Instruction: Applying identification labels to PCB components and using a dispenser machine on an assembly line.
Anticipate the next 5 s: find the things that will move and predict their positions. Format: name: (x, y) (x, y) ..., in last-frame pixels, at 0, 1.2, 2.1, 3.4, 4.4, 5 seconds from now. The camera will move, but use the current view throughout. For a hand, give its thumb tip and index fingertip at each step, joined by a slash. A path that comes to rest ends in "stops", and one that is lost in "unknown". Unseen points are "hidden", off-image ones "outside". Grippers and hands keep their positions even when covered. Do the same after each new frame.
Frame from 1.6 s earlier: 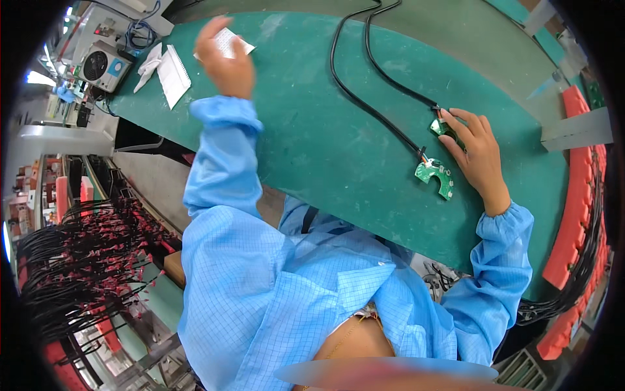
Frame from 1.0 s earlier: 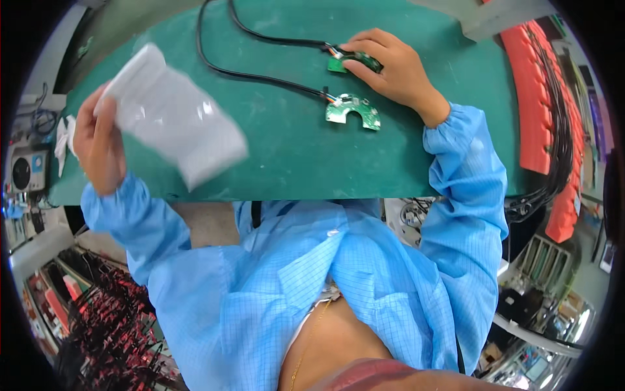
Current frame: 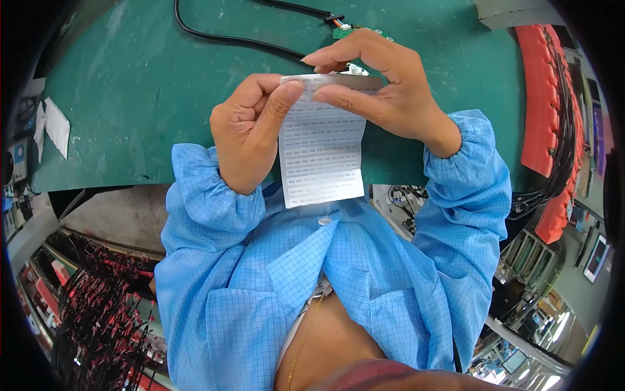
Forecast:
white label sheet: (322, 142) (340, 167) (344, 165) (349, 181) (347, 181) (96, 60)
green circuit board with black cable: (354, 70) (362, 84) (359, 79) (326, 85) (320, 85) (341, 69)
green circuit board with black cable: (352, 33) (359, 47) (345, 45) (374, 34) (374, 34) (343, 40)
left hand: (291, 85)/(298, 80) (346, 122)/(341, 113) (344, 124)/(336, 114) (352, 149)/(338, 141) (352, 155)/(341, 140) (60, 78)/(46, 79)
right hand: (321, 95)/(310, 61) (351, 24)/(354, 29) (349, 37)/(356, 32) (334, 80)/(334, 77) (330, 87)/(325, 78) (361, 96)/(347, 23)

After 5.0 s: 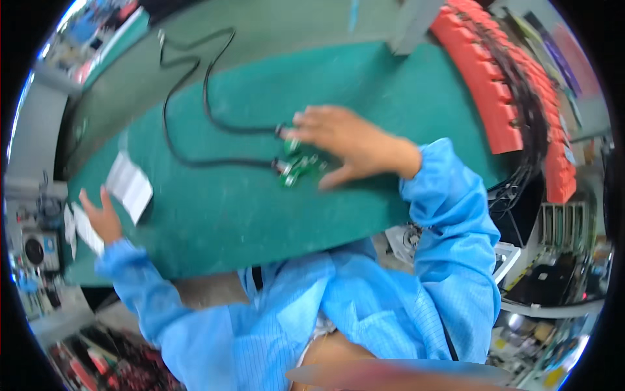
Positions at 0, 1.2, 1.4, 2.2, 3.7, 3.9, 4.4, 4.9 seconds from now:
green circuit board with black cable: (302, 167) (313, 154) (319, 151) (248, 86) (260, 90) (259, 89) (288, 100) (292, 88)
green circuit board with black cable: (294, 146) (331, 150) (340, 157) (274, 75) (289, 95) (289, 96) (319, 110) (315, 109)
small white strip: hidden hidden hidden (288, 56) (290, 94) (288, 95) (321, 110) (320, 108)
small white strip: hidden hidden hidden (295, 4) (272, 55) (267, 65) (280, 69) (295, 75)
left hand: (97, 191)/(83, 188) (316, 172)/(310, 133) (322, 167)/(322, 132) (281, 98)/(273, 88) (291, 110)/(283, 93) (290, 110)/(282, 94) (306, 122)/(305, 101) (307, 114)/(297, 102)

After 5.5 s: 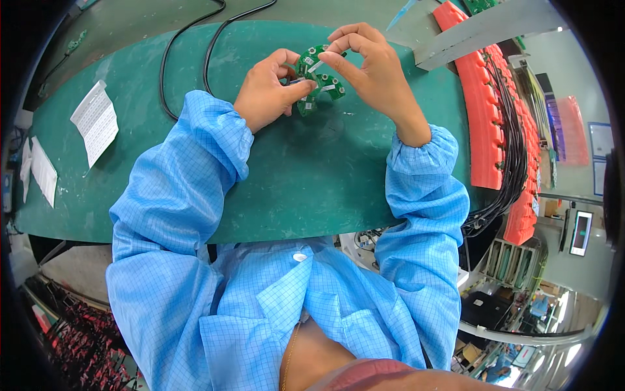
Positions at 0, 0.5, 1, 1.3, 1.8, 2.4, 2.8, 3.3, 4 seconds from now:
green circuit board with black cable: (325, 88) (325, 88) (325, 88) (325, 88) (323, 92) (321, 95) (320, 100) stops
small white strip: (328, 88) (329, 88) (328, 88) (328, 88) (326, 92) (324, 95) stops

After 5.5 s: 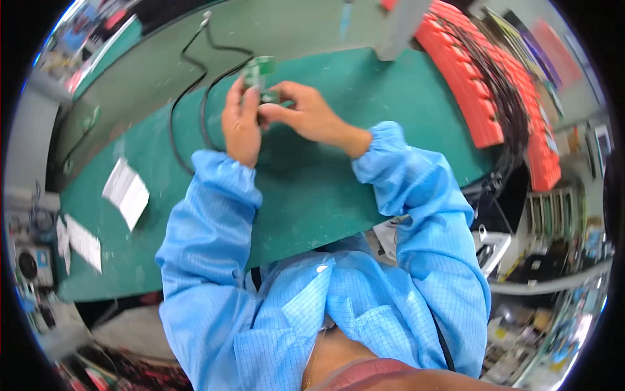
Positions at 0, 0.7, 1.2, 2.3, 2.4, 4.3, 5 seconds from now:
left hand: (248, 87)/(250, 75) (351, 105)/(342, 94) (385, 196)/(399, 158) (328, 231)/(322, 219) (323, 231)/(316, 219) (366, 223)/(377, 190) (82, 167)/(78, 150)

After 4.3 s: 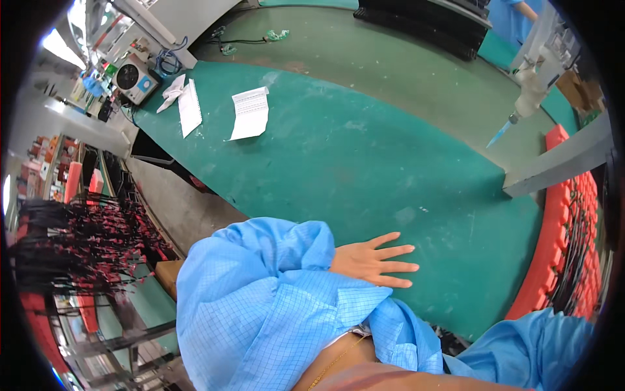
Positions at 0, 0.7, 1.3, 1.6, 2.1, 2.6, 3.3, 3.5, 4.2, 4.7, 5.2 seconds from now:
green circuit board with black cable: (277, 35) (277, 35) (277, 35) (297, 58) (400, 63) (429, 170) (379, 204) (365, 227) (397, 220) (375, 220) (384, 226)
green circuit board with black cable: (228, 49) hidden hidden (291, 52) (388, 53) (437, 161) (470, 179) (458, 183) (411, 199) (409, 192) (417, 201)
left hand: (381, 291)/(411, 280) (237, 59)/(243, 45) (264, 50)/(272, 41) (297, 66)/(298, 56) (396, 74)/(392, 61) (433, 173)/(438, 158) (394, 208)/(409, 178) (368, 230)/(389, 211) (391, 224)/(421, 178) (296, 91)/(302, 70) (232, 49)/(233, 42)

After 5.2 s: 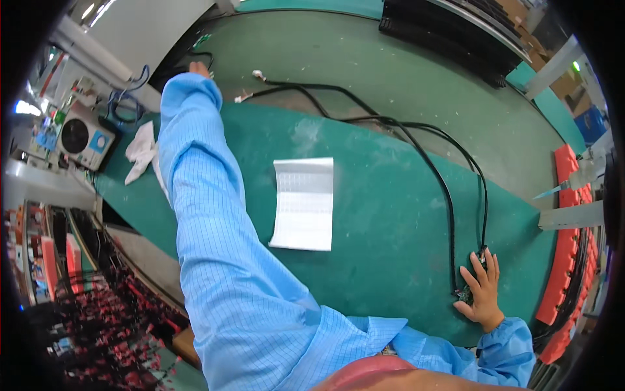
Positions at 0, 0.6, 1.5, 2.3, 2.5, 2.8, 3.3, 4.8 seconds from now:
green circuit board with black cable: (466, 294) (453, 277) (465, 298) (455, 302) (455, 302) (455, 302) (455, 302) (450, 321)
green circuit board with black cable: (483, 260) (470, 243) (480, 275) (484, 275) (484, 275) (484, 275) (484, 275) (491, 262)
green circuit board with black cable: hidden (291, 48) (462, 224) (449, 238) (449, 238) (449, 238) (452, 240) (478, 295)
green circuit board with black cable: hidden hidden (512, 187) (502, 170) (505, 178) (507, 206) (505, 255) (506, 245)
left hand: (211, 74)/(210, 65) (300, 57)/(285, 47) (461, 222)/(480, 220) (465, 199)/(464, 191) (447, 153)/(443, 150) (427, 81)/(427, 76) (454, 249)/(470, 239) (449, 316)/(461, 311)
right hand: (455, 303)/(466, 269) (445, 280)/(453, 246) (460, 306)/(466, 279) (497, 163)/(496, 149) (503, 158)/(503, 150) (523, 194)/(530, 178) (499, 257)/(508, 242) (486, 268)/(493, 255)

